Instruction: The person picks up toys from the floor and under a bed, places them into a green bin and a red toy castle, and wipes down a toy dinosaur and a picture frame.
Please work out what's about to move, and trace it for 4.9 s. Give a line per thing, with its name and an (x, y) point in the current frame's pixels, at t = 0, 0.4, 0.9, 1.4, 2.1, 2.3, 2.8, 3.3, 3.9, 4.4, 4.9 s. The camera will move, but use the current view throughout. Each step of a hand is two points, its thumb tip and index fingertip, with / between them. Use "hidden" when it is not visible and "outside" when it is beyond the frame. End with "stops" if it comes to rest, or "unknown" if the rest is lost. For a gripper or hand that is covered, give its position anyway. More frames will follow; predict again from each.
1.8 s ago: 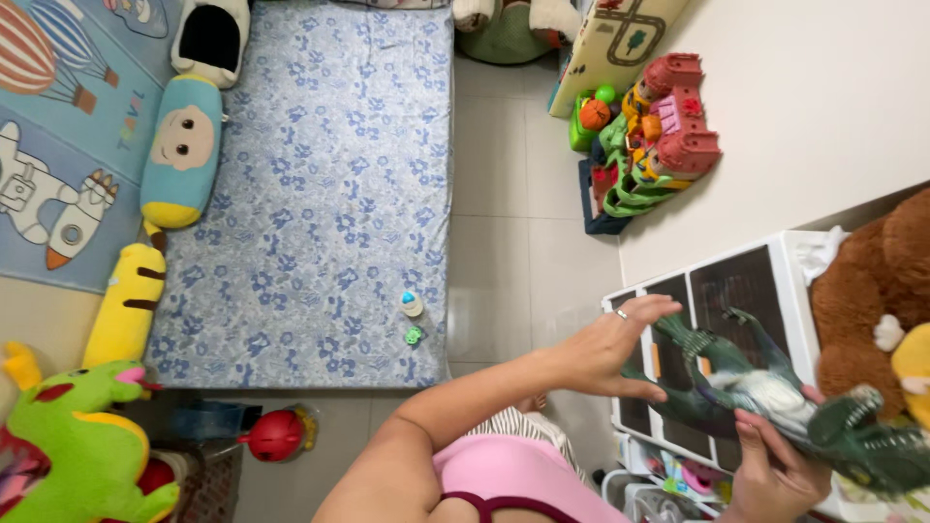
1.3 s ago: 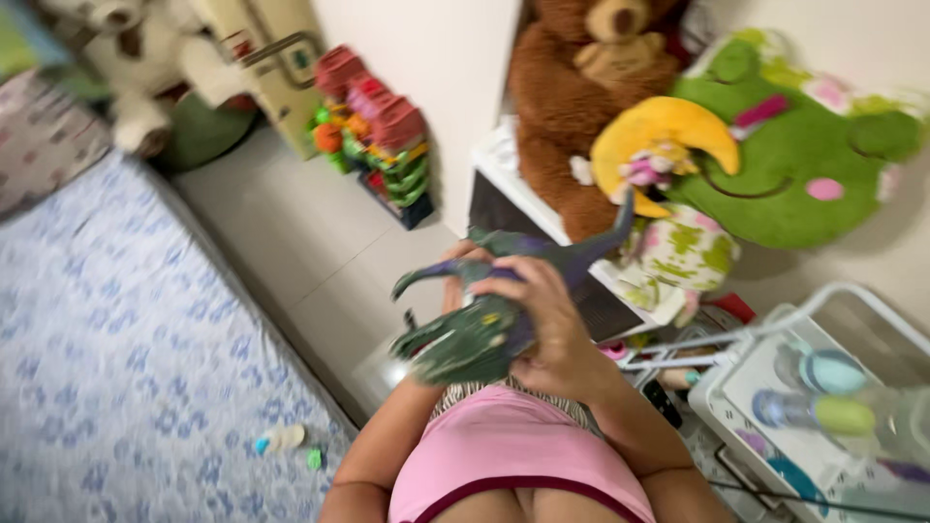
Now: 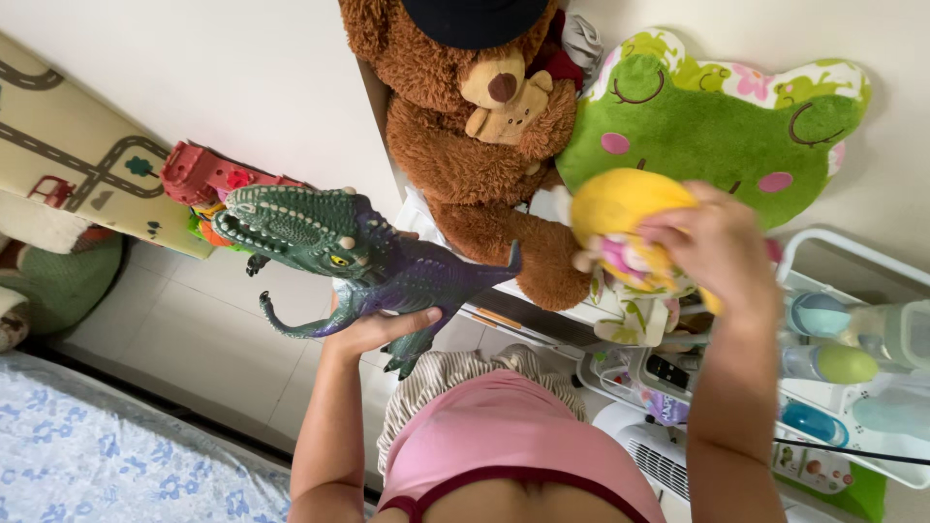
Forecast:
green and purple toy dinosaur: (395, 273) (511, 196) (502, 221) (551, 144) (554, 155) (541, 165) stops
yellow moon plush: (628, 218) (718, 266) (698, 269) (681, 220) (603, 214) (589, 217) (606, 222) (641, 218) stops
green frog pillow: (712, 138) (712, 138) (712, 138) (712, 138) (712, 138) (712, 138) (712, 138) (747, 155) (692, 122) (725, 129) (727, 159)
left hand: (437, 314)/(407, 243) (538, 243)/(510, 188) (539, 243)/(505, 190) (582, 184)/(552, 144) (588, 204)/(551, 160) (568, 212)/(524, 177) (566, 263)/(528, 235) (626, 234)/(672, 186) (622, 216)/(639, 194) (615, 199)/(632, 176) (619, 214)/(632, 182)
right hand: (650, 236)/(647, 220) (767, 286)/(752, 270) (757, 281)/(750, 269) (726, 219)/(721, 201) (641, 218)/(630, 209) (630, 217)/(621, 209) (661, 235)/(656, 224) (865, 163)/(875, 166) (766, 94)/(772, 89) (838, 154)/(841, 144) (814, 172)/(811, 165)

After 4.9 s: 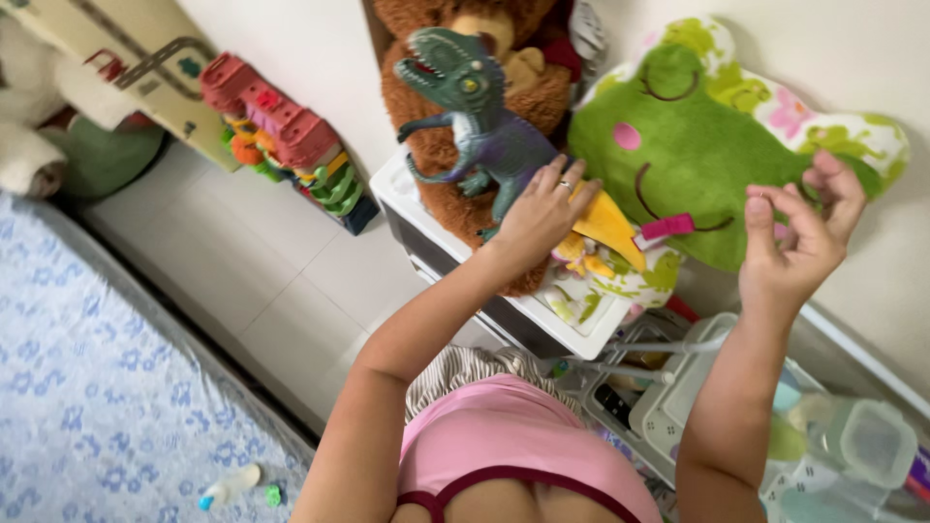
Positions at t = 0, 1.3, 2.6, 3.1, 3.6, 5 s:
crumpled white wipe: (398, 186) (405, 174) (504, 326) (534, 363) (606, 430) (588, 450)
left hand: (573, 206)/(593, 178) (413, 179)/(404, 174) (523, 338)/(524, 329) (559, 377)/(547, 383) (634, 442)/(626, 439) (612, 458)/(610, 458)
right hand: (753, 204)/(754, 197) (557, 361)/(562, 357) (594, 390)/(599, 376) (655, 470)/(664, 460) (714, 454)/(714, 444) (655, 419)/(664, 400)

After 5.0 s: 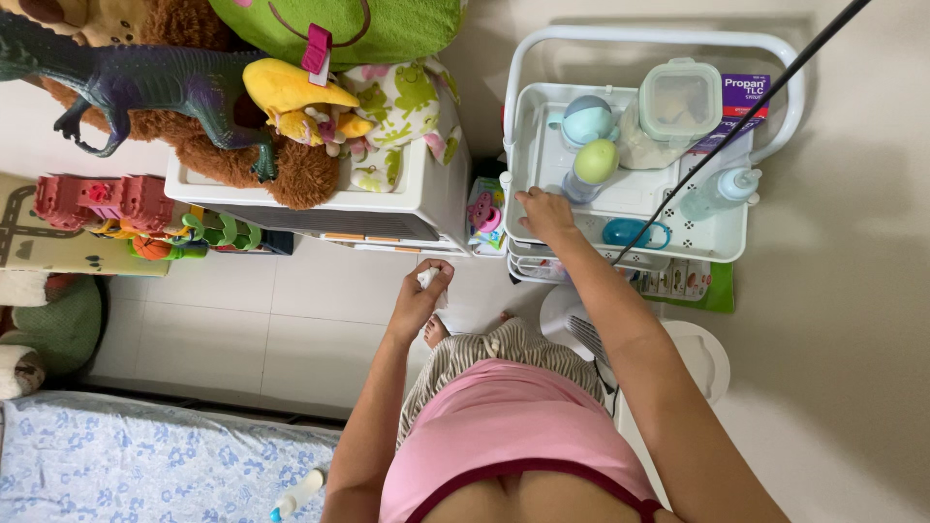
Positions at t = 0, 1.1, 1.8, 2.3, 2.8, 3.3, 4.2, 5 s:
crumpled white wipe: (430, 279) (429, 284) (434, 287) (440, 286) (442, 284) (467, 273) (412, 308) (222, 504)
light blue baby bottle: (719, 192) (719, 192) (719, 192) (719, 192) (719, 192) (719, 192) (765, 237) (145, 453)
left hand: (450, 272)/(452, 273) (449, 278)/(451, 281) (453, 280)/(455, 283) (460, 280)/(462, 283) (462, 279)/(464, 281) (486, 269)/(487, 271) (430, 303)/(434, 301) (220, 496)/(220, 482)
right hand: (523, 222)/(520, 202) (526, 212)/(519, 207) (565, 218)/(570, 223) (569, 226)/(573, 222) (548, 230)/(552, 228) (780, 201)/(815, 193) (664, 217)/(707, 173) (123, 504)/(62, 496)

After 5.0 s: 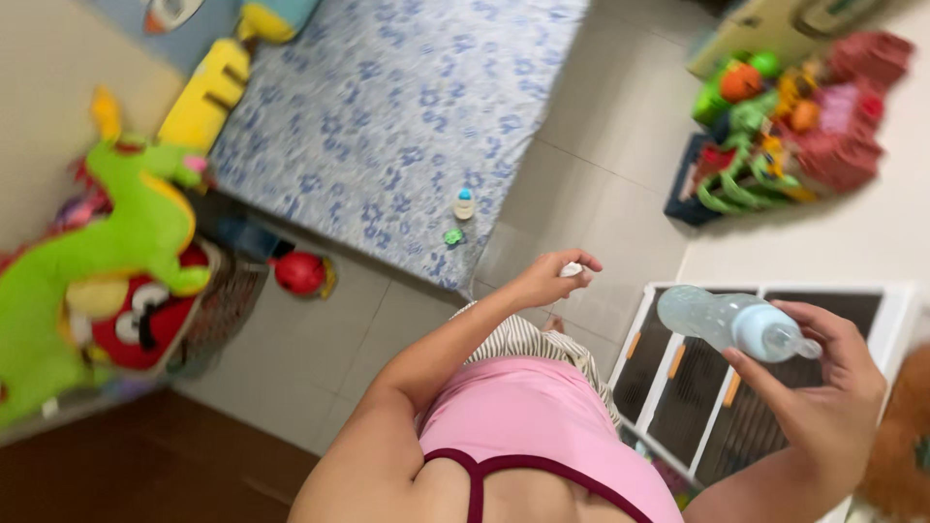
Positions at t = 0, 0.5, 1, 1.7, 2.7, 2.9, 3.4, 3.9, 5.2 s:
crumpled white wipe: (571, 269) (561, 196) (561, 139) hidden hidden hidden hidden hidden hidden
light blue baby bottle: (734, 323) (661, 132) (563, 118) (407, 194) (428, 206) (434, 203) (434, 203) (434, 203) hidden
left hand: (587, 278)/(595, 273) (588, 192)/(575, 179) (578, 134)/(545, 93) (418, 196)/(396, 185) (443, 201)/(411, 197) (444, 172)/(411, 163) (555, 39)/(562, 16) outside outside
right hand: (735, 352)/(789, 316) (674, 148)/(680, 92) (571, 132)/(554, 86) (503, 140)/(495, 122) (512, 123)/(508, 108) (537, 100)/(532, 73) outside outside outside

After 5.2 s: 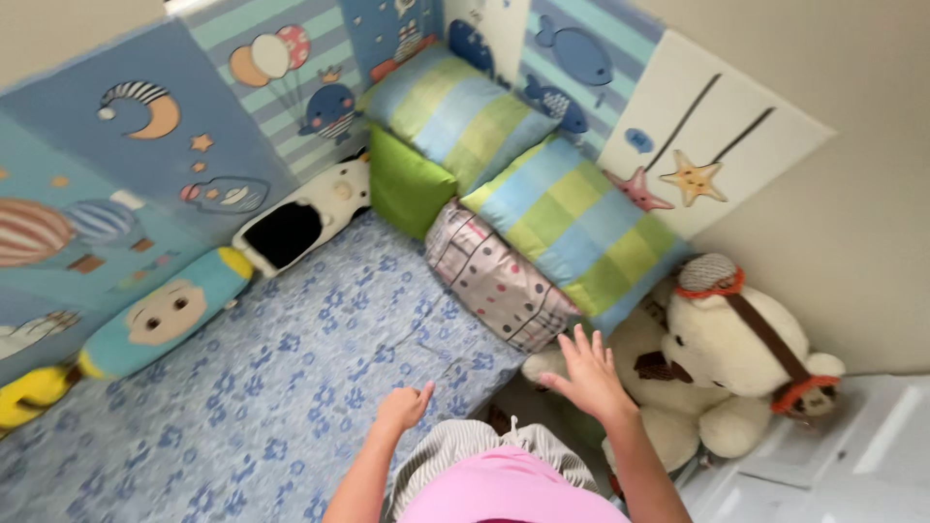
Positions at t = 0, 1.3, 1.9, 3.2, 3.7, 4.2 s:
left hand: (430, 389)/(421, 401) (652, 356)/(683, 361) (743, 432)/(758, 457) unknown
right hand: (541, 380)/(561, 336) (633, 376)/(652, 349) outside/(827, 521) unknown

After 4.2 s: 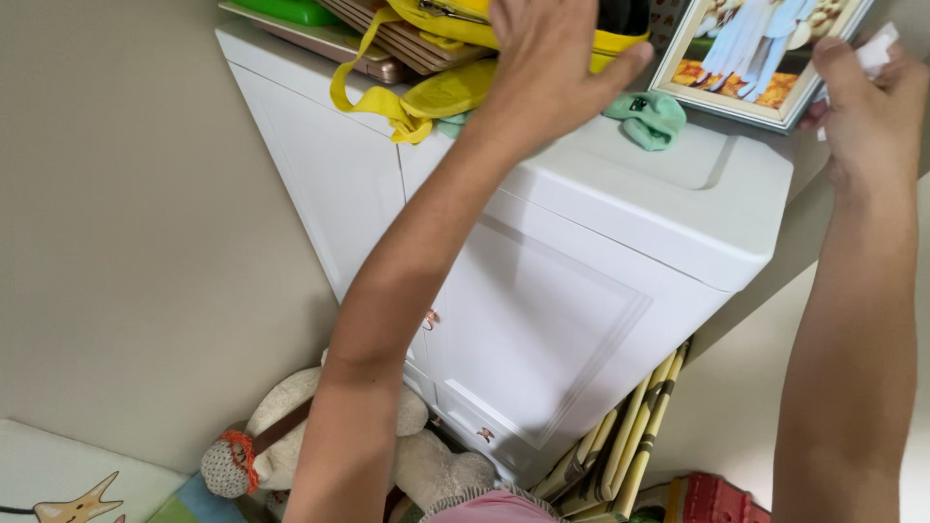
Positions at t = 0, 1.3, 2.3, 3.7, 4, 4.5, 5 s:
crumpled white wipe: (872, 55) (876, 73) (920, 28) (854, 36) (778, 107) (571, 300) outside
framed couple photo: (756, 51) outside outside (742, 10) (762, 39) (777, 161) hidden
right hand: (823, 55)/(816, 58) (833, 75)/(831, 33) (881, 15)/(852, 24) (822, 20)/(803, 55) (837, 54)/(825, 40) (562, 306)/(514, 278) outside

